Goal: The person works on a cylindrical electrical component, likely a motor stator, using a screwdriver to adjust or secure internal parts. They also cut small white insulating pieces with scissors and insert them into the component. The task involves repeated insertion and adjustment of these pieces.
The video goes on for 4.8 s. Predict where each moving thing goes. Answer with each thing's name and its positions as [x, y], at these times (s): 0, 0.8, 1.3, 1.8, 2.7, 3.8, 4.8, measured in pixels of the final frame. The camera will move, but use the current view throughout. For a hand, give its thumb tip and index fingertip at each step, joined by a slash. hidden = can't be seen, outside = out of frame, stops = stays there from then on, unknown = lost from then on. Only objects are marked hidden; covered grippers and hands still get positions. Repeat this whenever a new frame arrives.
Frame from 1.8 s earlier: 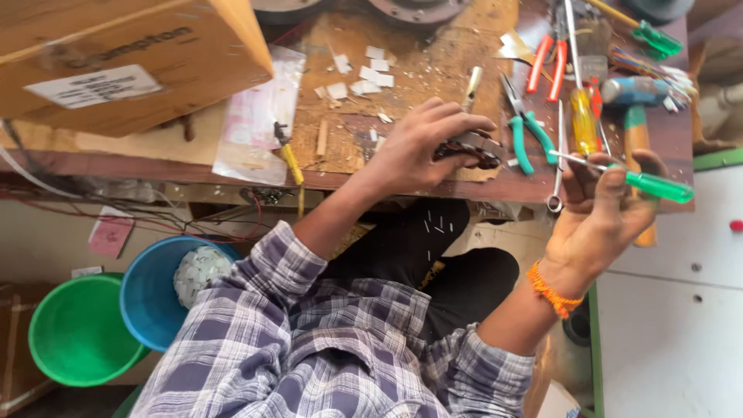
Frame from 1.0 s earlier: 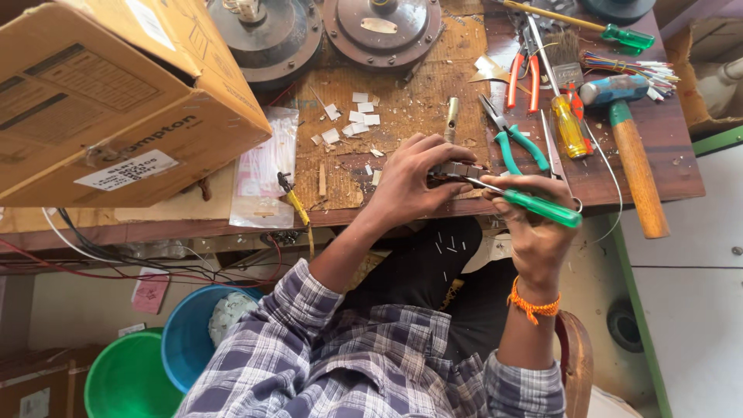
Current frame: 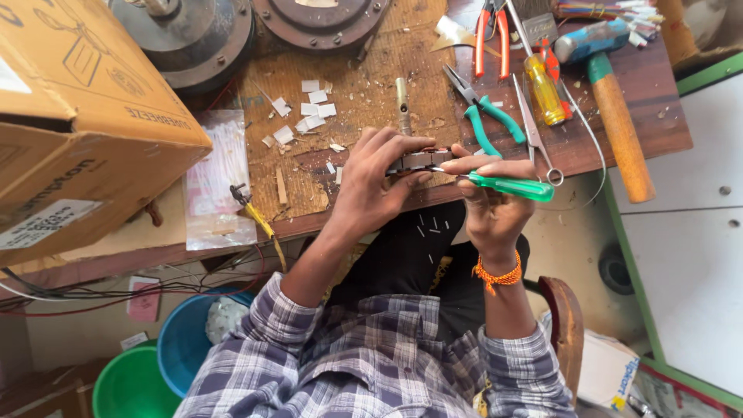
round motor stator with copper windings: [418, 161] [420, 164] [409, 149] [404, 157] [415, 161] [423, 191] [428, 196]
small green-handled screwdriver: [490, 181] [494, 183] [529, 145] [502, 159] [497, 174] [520, 207] [490, 203]
left hand: [428, 176]/[430, 140] [423, 180]/[429, 145] [414, 152]/[408, 123] [410, 166]/[408, 132] [426, 176]/[424, 139] [434, 211]/[427, 146] [435, 219]/[442, 180]
right hand: [461, 179]/[485, 168] [470, 181]/[519, 141] [510, 151]/[564, 99] [478, 166]/[521, 120] [469, 177]/[495, 147] [496, 205]/[516, 185] [460, 202]/[476, 182]

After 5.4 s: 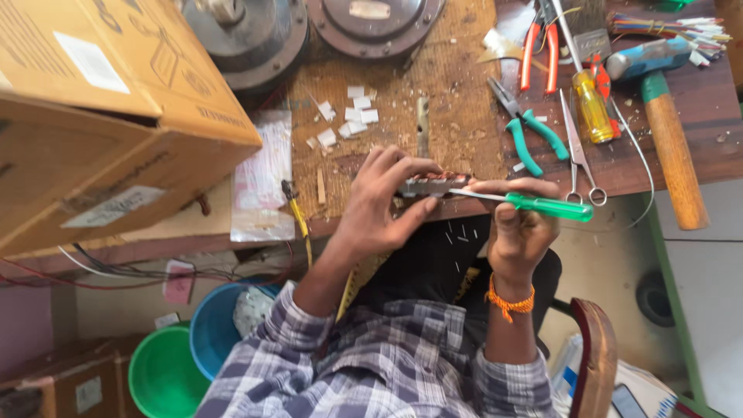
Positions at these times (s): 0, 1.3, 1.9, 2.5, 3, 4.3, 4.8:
round motor stator with copper windings: [432, 186] [440, 188] [421, 187] [418, 181] [416, 182] [402, 186] [452, 172]
small green-handled screwdriver: [525, 202] [501, 238] [534, 217] [499, 221] [507, 218] [518, 208] [613, 173]
left hand: [430, 203]/[432, 167] [450, 208]/[454, 174] [439, 211]/[432, 158] [429, 201]/[423, 162] [428, 206]/[419, 169] [408, 206]/[400, 169] [441, 177]/[430, 149]
right hand: [507, 211]/[516, 185] [474, 228]/[493, 216] [520, 221]/[521, 201] [475, 220]/[486, 202] [480, 219]/[494, 201] [513, 211]/[503, 188] [602, 162]/[583, 137]

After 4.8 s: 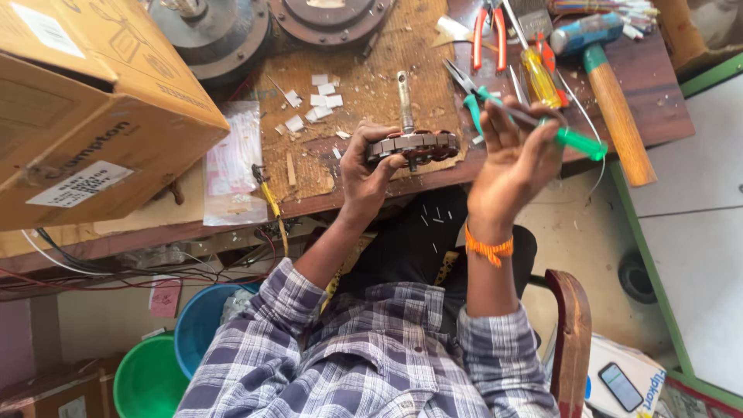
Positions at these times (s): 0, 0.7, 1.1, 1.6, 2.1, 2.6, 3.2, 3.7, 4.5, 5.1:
round motor stator with copper windings: [413, 146] [415, 149] [423, 150] [425, 135] [416, 131] stops
small green-handled screwdriver: [557, 132] [490, 92] [493, 69] [436, 91] stops
left hand: [407, 155]/[396, 132] [396, 166]/[372, 134] [419, 167]/[427, 125] [433, 156]/[425, 93] [339, 79]/[321, 30] [300, 95]/[285, 78] [358, 252]/[359, 248] [361, 219]/[366, 212] [367, 210]/[370, 201] [393, 213]/[397, 199]
right hand: [551, 127]/[534, 108] [471, 90]/[460, 87] [474, 88]/[467, 92] [497, 124]/[493, 124] [519, 185]/[515, 185] [601, 289]/[593, 285] outside outside [610, 391]/[602, 389] [626, 393]/[609, 385]

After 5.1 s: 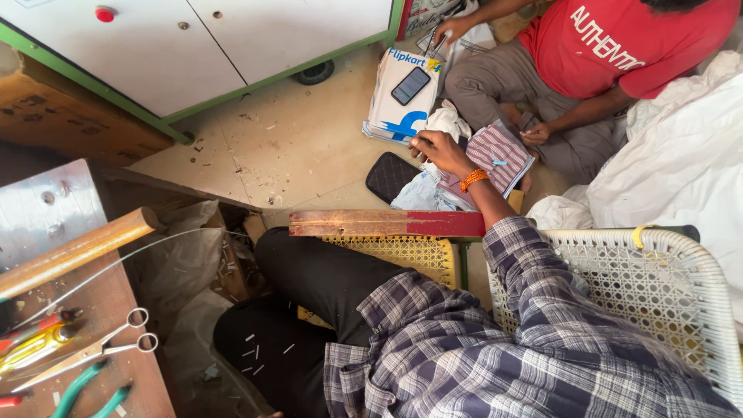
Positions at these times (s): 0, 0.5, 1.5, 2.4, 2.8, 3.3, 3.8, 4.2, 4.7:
steel scissors: [93, 351] [93, 351] [123, 297] [302, 293] [269, 292] [270, 293] [266, 325] [261, 348] [274, 377]
small white insulating piece: hidden hidden [305, 333] [240, 351] [234, 374] [219, 371] [217, 379] [214, 389] [223, 389]
left hand: [262, 392]/[246, 389] [327, 380]/[314, 365] [316, 318]/[315, 311] [252, 327]/[235, 315] [239, 347]/[230, 335] [224, 347]/[208, 334] [220, 354]/[219, 343] [217, 370]/[210, 360] [222, 375]/[225, 367]
right hand: [398, 134]/[397, 142] [407, 127]/[403, 121] [198, 262]/[158, 244] [329, 298]/[313, 293] [311, 296]/[289, 290] [313, 295]/[292, 287] [334, 324]/[302, 308] [334, 341]/[294, 318] [358, 376]/[324, 358]

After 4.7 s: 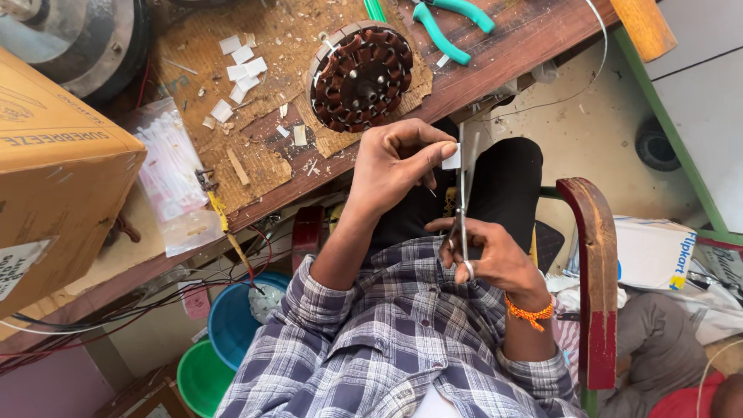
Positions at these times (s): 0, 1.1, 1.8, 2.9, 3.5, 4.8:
steel scissors: [462, 203] [462, 199] [534, 183] [551, 176] [541, 175] [539, 205]
small white insulating piece: [452, 156] [450, 153] [437, 139] [476, 190] hidden [442, 189]
left hand: [451, 147]/[451, 145] [450, 142]/[449, 144] [436, 130]/[443, 129] [476, 199]/[478, 193] [477, 202]/[474, 193] [449, 192]/[461, 160]
right hand: [453, 281]/[430, 229] [453, 278]/[440, 239] [491, 243]/[483, 220] [482, 198]/[493, 178] [471, 197]/[483, 171] [491, 239]/[493, 210]

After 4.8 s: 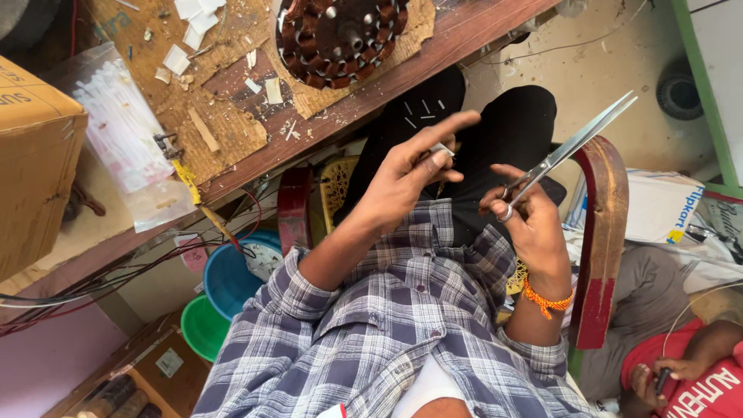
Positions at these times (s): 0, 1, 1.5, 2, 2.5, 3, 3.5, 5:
steel scissors: [548, 165] [454, 195] [459, 198] [456, 197] [487, 175] [453, 192] [459, 197] outside
left hand: [450, 154]/[465, 117] [439, 152]/[445, 150] [440, 153]/[443, 153] [436, 150]/[439, 154] [437, 138]/[439, 110] [436, 145]/[441, 141] [442, 144]/[445, 145] [456, 139]/[455, 133]
right hand: [492, 202]/[497, 170] [452, 273]/[431, 226] [457, 272]/[441, 239] [460, 262]/[449, 249] [449, 242]/[448, 199] [446, 258]/[440, 237] [447, 271]/[440, 238] [576, 34]/[608, 11]

